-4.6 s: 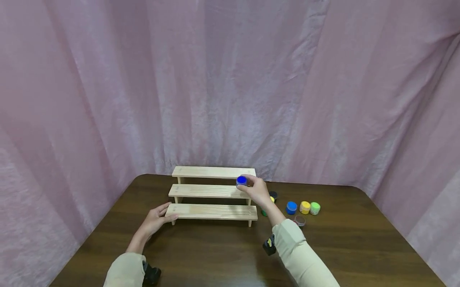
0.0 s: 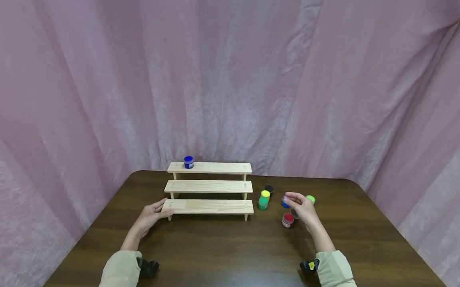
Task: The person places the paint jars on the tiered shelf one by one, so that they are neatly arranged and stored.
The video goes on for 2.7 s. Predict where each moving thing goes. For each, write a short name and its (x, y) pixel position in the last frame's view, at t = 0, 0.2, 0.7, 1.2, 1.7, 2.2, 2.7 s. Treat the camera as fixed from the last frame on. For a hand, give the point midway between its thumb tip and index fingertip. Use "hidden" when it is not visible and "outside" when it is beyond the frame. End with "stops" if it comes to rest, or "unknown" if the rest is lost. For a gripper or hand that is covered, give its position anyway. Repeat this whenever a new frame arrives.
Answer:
brown paint jar: (295, 214) (295, 214) (295, 214) (295, 213) (296, 211) (295, 203) (276, 189)
right hand: (283, 195) (286, 199) (290, 208) (290, 211) (292, 208) (290, 199) (273, 185)

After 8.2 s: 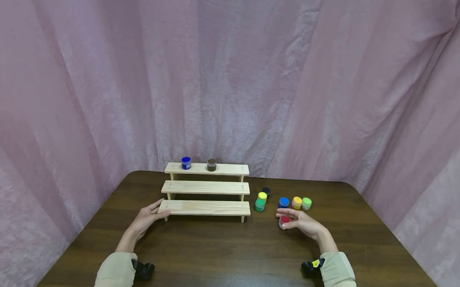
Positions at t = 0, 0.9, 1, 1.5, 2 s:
red paint jar: (284, 222) (282, 221) (282, 219) (275, 206) (266, 182)
right hand: (278, 216) (274, 217) (274, 215) (268, 202) (258, 179)

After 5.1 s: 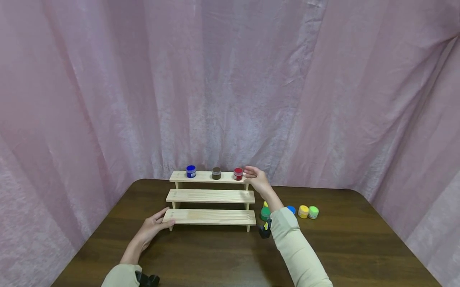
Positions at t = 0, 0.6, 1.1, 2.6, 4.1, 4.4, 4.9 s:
right hand: (243, 174) (260, 179) (276, 188) (321, 198) (311, 208) stops

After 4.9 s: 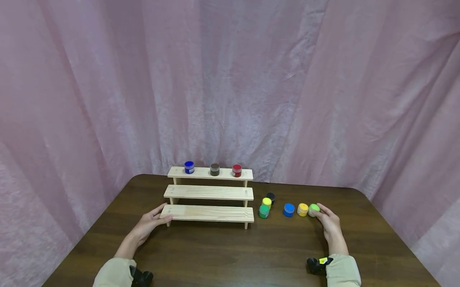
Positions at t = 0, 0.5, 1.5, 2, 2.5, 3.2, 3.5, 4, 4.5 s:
lime green paint jar: (313, 210) (316, 208) (313, 198) (302, 192) (283, 189) (262, 185) (253, 183) (236, 182) (213, 182)
right hand: (311, 206) (316, 204) (312, 194) (300, 186) (283, 184) (261, 180) (251, 177) (234, 177) (211, 178)

